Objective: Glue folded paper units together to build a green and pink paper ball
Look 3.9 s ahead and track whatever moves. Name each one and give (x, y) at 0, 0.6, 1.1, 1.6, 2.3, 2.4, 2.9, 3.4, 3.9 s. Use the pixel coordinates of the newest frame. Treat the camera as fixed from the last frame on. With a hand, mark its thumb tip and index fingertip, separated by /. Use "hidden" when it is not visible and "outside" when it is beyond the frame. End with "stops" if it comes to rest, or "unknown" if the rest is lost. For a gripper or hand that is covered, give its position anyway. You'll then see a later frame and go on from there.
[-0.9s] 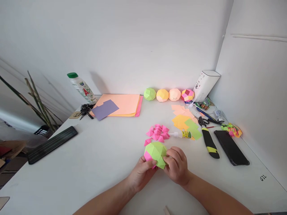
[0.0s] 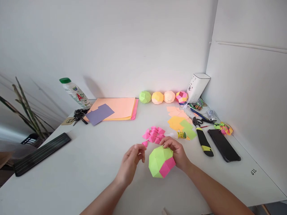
green and pink unfinished paper ball: (161, 162) (153, 161) (152, 154) (149, 155) (144, 152) (144, 152) (146, 153) (147, 155) (144, 154)
folded pink paper unit: hidden hidden hidden hidden (164, 159) (164, 160) (163, 160) (160, 153) (160, 152)
left hand: (138, 144)/(144, 149) (146, 154)/(156, 147) (145, 154)/(150, 139) (144, 152)/(152, 146) (138, 144)/(147, 142) (139, 144)/(148, 143) (140, 144)/(150, 144) (142, 146)/(153, 146) (137, 145)/(150, 145)
right hand: (163, 150)/(165, 149) (160, 151)/(161, 142) (158, 161)/(157, 164) (154, 169)/(156, 170) (163, 153)/(170, 157) (164, 155)/(169, 158) (164, 161)/(168, 163) (159, 152)/(162, 156) (159, 150)/(160, 154)

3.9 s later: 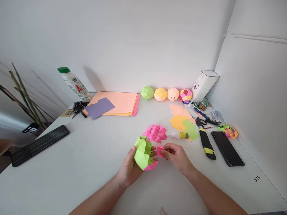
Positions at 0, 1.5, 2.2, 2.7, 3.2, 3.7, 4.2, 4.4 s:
green and pink unfinished paper ball: (144, 153) (144, 154) (144, 158) (144, 154) (147, 157) stops
small glue bottle with yellow label: (181, 135) (181, 133) (175, 143) (179, 138) (177, 148) stops
left hand: (137, 144)/(151, 144) (137, 145)/(151, 144) (134, 149)/(152, 143) (135, 145)/(149, 141) (139, 148)/(154, 146) stops
right hand: (160, 150)/(161, 154) (179, 136)/(179, 130) (174, 146)/(170, 139) (178, 141)/(178, 133) (176, 153)/(176, 144) (175, 154)/(177, 146) stops

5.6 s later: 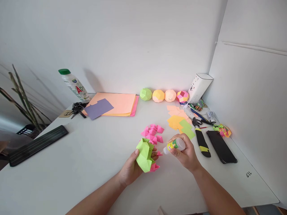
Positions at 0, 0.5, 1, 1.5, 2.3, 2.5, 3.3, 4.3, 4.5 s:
small glue bottle with yellow label: (174, 146) (176, 138) (169, 138) (169, 141) (175, 143) stops
folded pink paper unit: (159, 154) (158, 152) (158, 152) (158, 153) (159, 155) (158, 157) (158, 158) (156, 160) (156, 160)
left hand: (139, 148)/(153, 146) (136, 145)/(150, 143) (134, 143)/(150, 142) (134, 143)/(150, 143) (141, 145)/(151, 145) stops
right hand: (170, 149)/(174, 144) (178, 133)/(176, 136) (170, 139)/(177, 141) (170, 145)/(169, 148) (161, 151)/(162, 157) (159, 154)/(161, 159) (159, 155)/(164, 161) (157, 159)/(161, 164) (156, 160)/(161, 164)

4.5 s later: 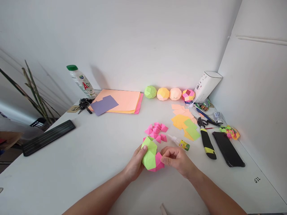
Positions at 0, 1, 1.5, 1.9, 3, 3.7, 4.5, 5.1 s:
folded pink paper unit: (160, 159) (160, 158) (160, 156) (163, 156) (161, 152) (160, 154) (162, 155) (162, 153)
left hand: (146, 144)/(155, 145) (152, 152)/(149, 139) (153, 154)/(149, 139) (155, 158)/(152, 140) (154, 153)/(151, 140) (156, 155)/(151, 141) (158, 159)/(154, 144) (156, 157)/(155, 144)
right hand: (160, 159)/(165, 164) (160, 157)/(162, 162) (158, 157)/(158, 162) (160, 157)/(162, 163) (159, 154)/(158, 159) (158, 158)/(158, 162) (159, 159)/(159, 162) (162, 152)/(160, 159)

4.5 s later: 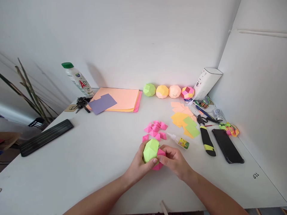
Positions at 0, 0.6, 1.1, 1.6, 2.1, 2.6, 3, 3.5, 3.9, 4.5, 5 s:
green and pink unfinished paper ball: (153, 154) (154, 154) (155, 152) (165, 171) (164, 167) (160, 159) (160, 161) (161, 166) stops
small glue bottle with yellow label: (181, 142) (181, 142) (181, 142) (181, 142) (181, 142) (178, 140) (180, 134) (183, 146) (179, 150) (179, 153) (180, 152)
folded pink paper unit: (161, 153) (162, 151) (160, 146) (157, 163) (155, 164) (151, 158) (151, 158) (154, 160) stops
left hand: (157, 157)/(154, 142) (155, 155)/(154, 142) (150, 149)/(157, 142) (156, 164)/(158, 147) (160, 168)/(158, 168) (156, 158)/(153, 162) (155, 157)/(152, 162) (155, 156)/(154, 162) stops
right hand: (158, 157)/(158, 160) (161, 150)/(160, 157) (162, 154)/(159, 149) (165, 166)/(159, 161) (160, 169)/(161, 163) (176, 142)/(174, 136) (179, 138)/(179, 132) (185, 152)/(182, 138) (183, 158)/(179, 143) (181, 164)/(177, 146) (181, 162)/(178, 146)

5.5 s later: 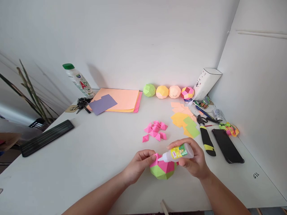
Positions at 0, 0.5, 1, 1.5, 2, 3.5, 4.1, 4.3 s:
green and pink unfinished paper ball: (162, 167) (163, 167) (162, 167) (162, 167) (162, 167) (162, 168) (163, 176) (163, 178)
small glue bottle with yellow label: (178, 153) (179, 146) (174, 143) (174, 142) (173, 142) (184, 139) stops
folded pink paper unit: (155, 161) (154, 161) (155, 160) (154, 160) (154, 161) (155, 163) (155, 166) (156, 166)
left hand: (156, 155)/(155, 163) (157, 156)/(156, 163) (156, 156)/(156, 163) (156, 156)/(156, 162) (156, 156)/(156, 163) (157, 157)/(155, 165) (159, 162)/(156, 170) (159, 163)/(156, 171)
right hand: (179, 163)/(177, 147) (182, 151)/(178, 141) (177, 137)/(174, 137) (177, 134)/(174, 135) (176, 135)/(173, 136) (167, 146)/(166, 148) (165, 169)/(160, 162) (164, 172)/(162, 165)

